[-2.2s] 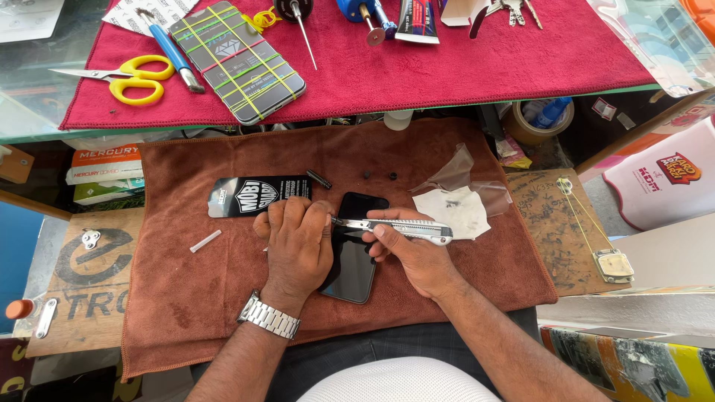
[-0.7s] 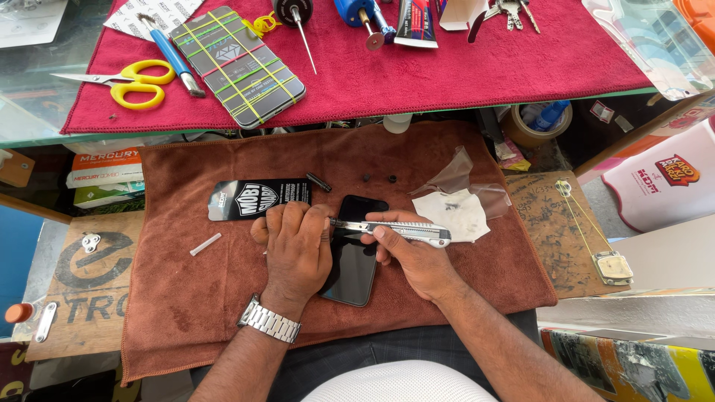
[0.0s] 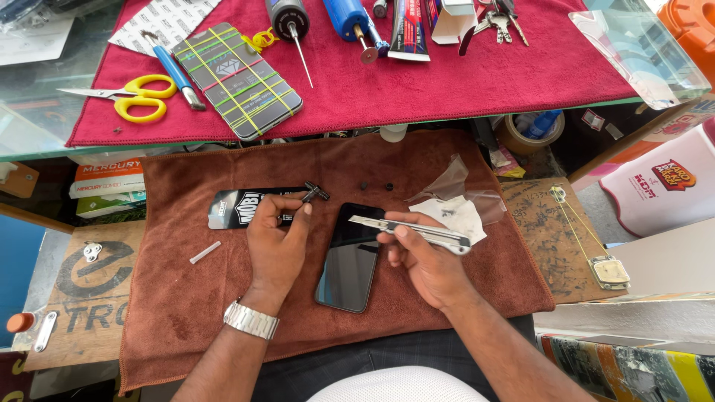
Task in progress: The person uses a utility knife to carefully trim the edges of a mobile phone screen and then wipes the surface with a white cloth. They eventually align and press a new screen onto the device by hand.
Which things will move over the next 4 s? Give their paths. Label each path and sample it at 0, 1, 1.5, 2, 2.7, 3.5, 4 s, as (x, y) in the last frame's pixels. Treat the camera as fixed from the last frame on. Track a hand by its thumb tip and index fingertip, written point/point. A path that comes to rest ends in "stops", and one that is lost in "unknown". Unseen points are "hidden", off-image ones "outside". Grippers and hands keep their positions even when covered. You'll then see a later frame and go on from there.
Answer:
silver utility knife: (416, 232) (453, 228) (460, 230) (465, 233) (442, 228) (438, 218) (418, 229)
black smartphone: (350, 257) (350, 257) (356, 252) (334, 210) (332, 216) (332, 227) (329, 241)
black pen cap with clip: (309, 195) (350, 174) (353, 181) stops
left hand: (308, 206)/(302, 205) (349, 183)/(346, 173) (382, 267)/(335, 199) (325, 198)/(316, 182) (295, 201)/(323, 188) (273, 196)/(338, 188) (252, 205)/(337, 199)
right hand: (402, 230)/(390, 219) (435, 225)/(429, 211) (440, 227)/(436, 215) (446, 229)/(443, 216) (419, 225)/(422, 212) (416, 212)/(417, 197) (393, 226)/(392, 210)

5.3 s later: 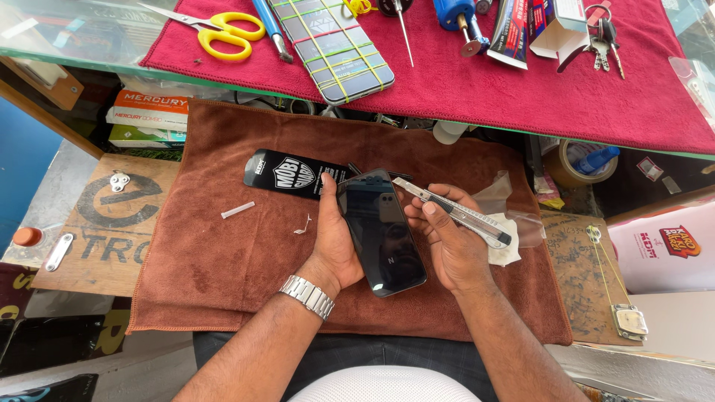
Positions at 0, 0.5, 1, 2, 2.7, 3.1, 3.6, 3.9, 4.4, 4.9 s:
silver utility knife: (456, 211) (456, 212) (460, 219) (462, 230) (464, 237) (465, 250) (466, 255) (464, 256) (467, 260) (468, 264)
right hand: (432, 205)/(432, 189) (431, 206)/(430, 190) (433, 212)/(431, 196) (435, 224)/(435, 208) (438, 230)/(435, 214) (431, 239)/(433, 221) (430, 244)/(432, 227) (431, 245)/(432, 228) (433, 249)/(435, 232) (436, 253)/(438, 236)

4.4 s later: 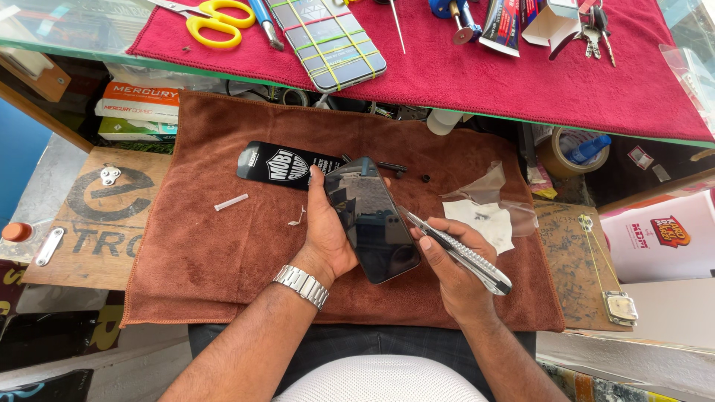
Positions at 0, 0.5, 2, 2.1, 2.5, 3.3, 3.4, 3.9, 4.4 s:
silver utility knife: (460, 251) (461, 255) (451, 230) (451, 229) (446, 220) (452, 230) (456, 234) (464, 254) (469, 265)
right hand: (427, 240)/(428, 223) (430, 245)/(431, 228) (420, 223)/(423, 206) (420, 222)/(421, 205) (415, 214)/(417, 197) (420, 222)/(421, 206) (424, 227)/(426, 210) (430, 244)/(432, 226) (435, 253)/(435, 236)

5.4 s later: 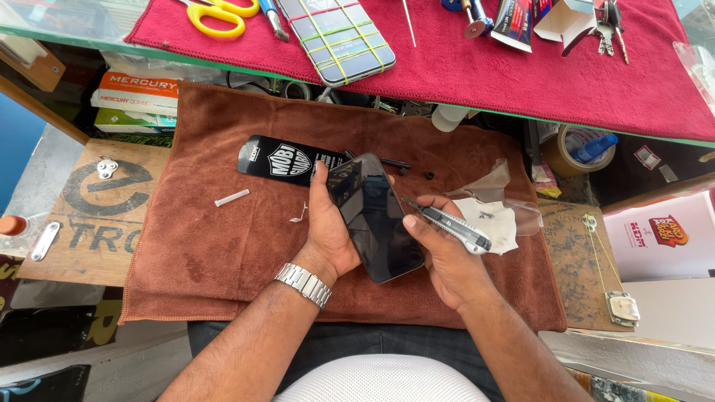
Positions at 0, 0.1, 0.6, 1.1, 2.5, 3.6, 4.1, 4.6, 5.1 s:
silver utility knife: (451, 224) (454, 232) (485, 256) (470, 234) (465, 234) (468, 269) (475, 275) (477, 280) (486, 258)
right hand: (409, 220)/(418, 202) (413, 227)/(422, 207) (477, 244)/(458, 219) (445, 219)/(434, 202) (437, 222)/(433, 206) (435, 252)/(436, 235) (444, 258)/(443, 243) (446, 262)/(444, 246) (467, 237)/(456, 223)

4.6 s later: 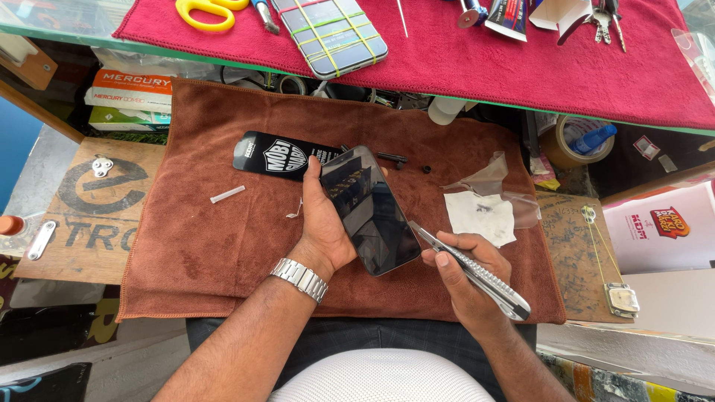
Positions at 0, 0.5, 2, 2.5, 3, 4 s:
silver utility knife: (474, 271) (483, 250) (458, 239) (489, 241) stops
black smartphone: (370, 211) (370, 210) (373, 214) (377, 221) (375, 240) (375, 240)
left hand: (308, 157)/(381, 170) (307, 157)/(382, 171) (316, 157)/(384, 171) (330, 168)/(357, 169) (387, 162)/(393, 147) (377, 151)/(383, 135)
right hand: (443, 254)/(441, 239) (464, 228)/(452, 216) (416, 245)/(426, 213) (461, 225)/(463, 214) (481, 221)/(464, 211) (474, 220)/(457, 210)

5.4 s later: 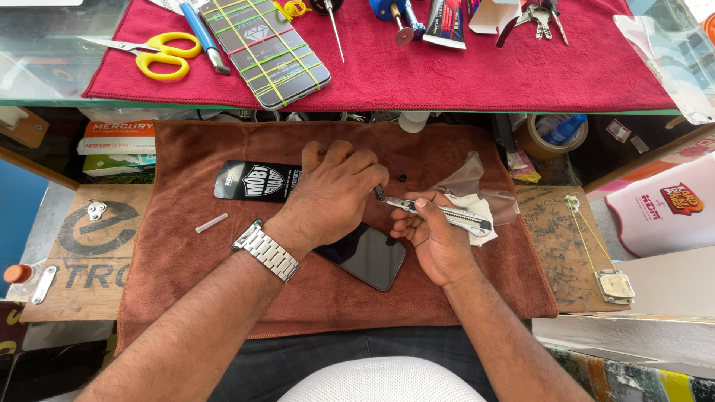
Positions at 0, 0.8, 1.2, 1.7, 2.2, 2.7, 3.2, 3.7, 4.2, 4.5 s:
short black pen barrel: (379, 191) (375, 193) (372, 193) (372, 194) (369, 190) (355, 152) (369, 154) (370, 152) (354, 144) (360, 146)
left hand: (364, 188)/(378, 186) (358, 187)/(366, 186) (359, 186)/(360, 186) (360, 187)/(360, 187) (359, 180)/(359, 193) (353, 182)/(347, 161) (365, 176)/(363, 159) (375, 176)/(370, 167) (368, 169)/(354, 162) (373, 172)/(361, 163)

